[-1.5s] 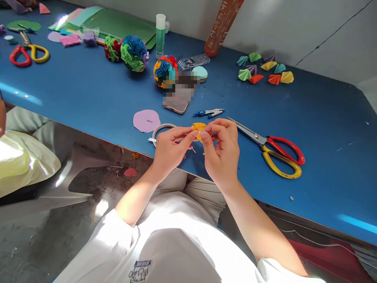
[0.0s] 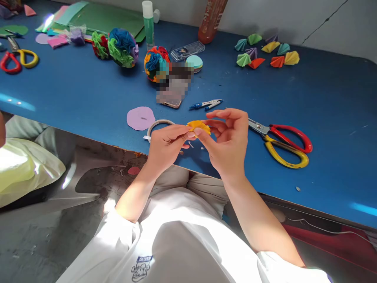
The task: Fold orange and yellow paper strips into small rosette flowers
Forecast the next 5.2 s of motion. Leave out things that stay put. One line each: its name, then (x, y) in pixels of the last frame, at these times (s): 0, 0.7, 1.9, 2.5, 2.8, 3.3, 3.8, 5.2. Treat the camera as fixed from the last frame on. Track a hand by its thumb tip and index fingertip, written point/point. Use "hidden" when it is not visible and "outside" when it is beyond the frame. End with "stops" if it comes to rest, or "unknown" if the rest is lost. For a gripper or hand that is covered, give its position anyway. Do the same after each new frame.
yellow pleated paper rosette: (199, 127) (202, 136) (204, 139) (205, 143) (204, 145) (203, 146) (202, 140) (201, 135)
left hand: (195, 131)/(197, 131) (199, 135)/(202, 136) (201, 136)/(203, 136) (202, 135)/(203, 137) (201, 137)/(202, 139) (201, 138)/(202, 141) (198, 136)/(201, 136) (200, 135)/(202, 136)
right hand: (194, 129)/(206, 119) (204, 131)/(197, 132) (201, 129)/(200, 136) (205, 130)/(203, 138) (205, 132)/(204, 139) (204, 134)/(205, 140) (206, 127)/(206, 136) (202, 130)/(204, 138)

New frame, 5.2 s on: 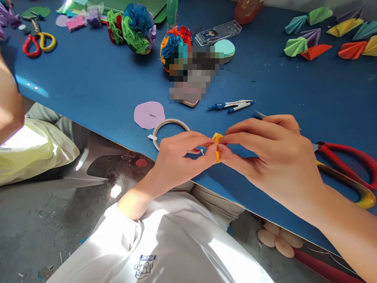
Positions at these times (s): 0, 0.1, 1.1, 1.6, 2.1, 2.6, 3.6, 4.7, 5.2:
yellow pleated paper rosette: (217, 147) (216, 148) (217, 150) (217, 150) (219, 150) (215, 153) (219, 155) stops
left hand: (216, 147)/(219, 147) (216, 147)/(218, 146) (187, 124)/(191, 110) (189, 138)/(205, 136) (205, 137)/(215, 134) (213, 146)/(214, 146) (218, 151)/(221, 146) (222, 156)/(219, 151) (224, 155)/(216, 150)
right hand: (220, 141)/(221, 151) (220, 141)/(222, 150) (224, 138)/(224, 146) (225, 138)/(224, 148) (227, 138)/(225, 147) (222, 141)/(214, 149) (225, 142)/(219, 151) (223, 145)/(218, 159) (219, 140)/(217, 160)

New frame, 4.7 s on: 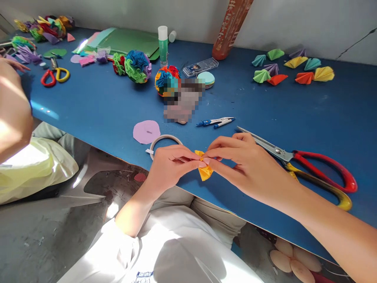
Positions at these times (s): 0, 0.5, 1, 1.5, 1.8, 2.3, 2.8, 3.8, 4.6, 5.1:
yellow pleated paper rosette: (204, 167) (205, 166) (199, 159) (204, 150) (206, 150) (205, 149) (199, 148) (195, 147) (192, 157) (200, 155)
left hand: (207, 165)/(204, 161) (209, 165)/(203, 160) (196, 159)/(194, 154) (196, 161)/(193, 149) (193, 155)/(187, 145) (199, 159)/(191, 139) (188, 145)/(183, 135) (197, 162)/(199, 140) (188, 161)/(197, 135) (203, 160)/(204, 155)
right hand: (207, 155)/(205, 168) (203, 152)/(204, 169) (204, 141)/(196, 139) (208, 144)/(201, 137) (210, 139)/(204, 135) (210, 155)/(207, 128) (206, 160)/(201, 133) (200, 160)/(208, 140) (201, 158)/(196, 159) (201, 155)/(206, 160)

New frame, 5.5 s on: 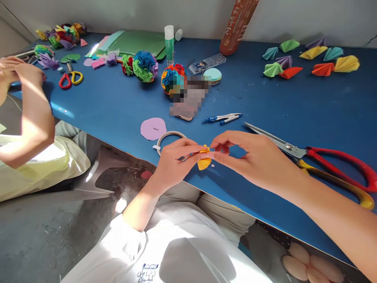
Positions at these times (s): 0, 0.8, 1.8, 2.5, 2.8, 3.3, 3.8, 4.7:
yellow pleated paper rosette: (204, 159) (205, 162) (208, 165) (200, 154) (202, 144) (197, 144) (194, 145) (195, 160)
left hand: (206, 153)/(210, 151) (206, 156)/(205, 146) (208, 158)/(208, 152) (196, 153)/(195, 145) (199, 156)/(195, 145) (204, 155)/(193, 132) (195, 143)/(186, 125) (199, 148)/(194, 130)
right hand: (208, 152)/(210, 154) (208, 153)/(208, 157) (210, 151)/(207, 162) (202, 143)/(194, 134) (205, 146)/(203, 133) (206, 152)/(204, 135) (208, 147)/(204, 143) (205, 158)/(199, 154)

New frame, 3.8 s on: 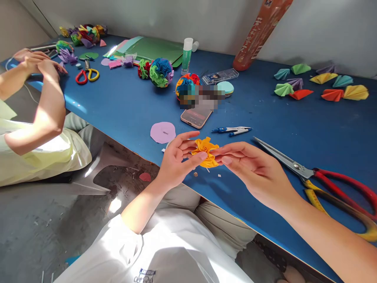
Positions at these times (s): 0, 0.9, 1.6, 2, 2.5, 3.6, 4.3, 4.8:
yellow pleated paper rosette: (206, 153) (205, 169) (211, 156) (212, 158) (214, 156) (217, 156) (215, 156) (213, 158)
left hand: (207, 152)/(199, 133) (212, 157)/(205, 139) (212, 167)/(203, 156) (215, 168)/(203, 155) (208, 162)/(199, 153) (217, 170)/(204, 134) (213, 164)/(207, 142) (210, 158)/(206, 143)
right hand: (221, 158)/(216, 153) (215, 168)/(210, 163) (219, 165)/(221, 168) (219, 167)/(219, 169) (223, 158)/(218, 141) (227, 157)/(222, 139) (339, 132)/(308, 133) unknown

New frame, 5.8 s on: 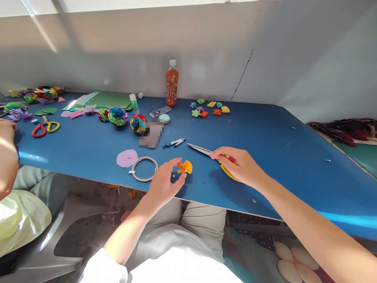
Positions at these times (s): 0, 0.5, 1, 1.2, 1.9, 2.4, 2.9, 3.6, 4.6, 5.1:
yellow pleated paper rosette: (185, 167) (178, 167) (178, 167) (178, 167) (178, 167) (178, 167) (178, 167) (178, 163) (178, 167) (182, 174)
red-orange folded paper petal: (204, 114) (205, 113) (208, 138) (200, 184) (193, 206) (195, 196) (193, 181) (191, 164) (183, 171) (187, 173)
left hand: (183, 175)/(181, 160) (181, 176)/(183, 163) (175, 174)/(175, 169) (188, 193)/(182, 182) (194, 206)/(192, 201) (192, 198)/(193, 188) (180, 176)/(174, 180) (179, 163)/(178, 163) (177, 165)/(177, 155) (180, 168)/(180, 157)
right hand: (217, 155)/(210, 159) (201, 112)/(202, 111) (205, 142)/(204, 132) (200, 187)/(196, 177) (194, 212)/(191, 203) (197, 196)/(192, 192) (186, 165)/(185, 169) (187, 156)/(186, 161) (180, 161)/(180, 165) (183, 164)/(180, 165)

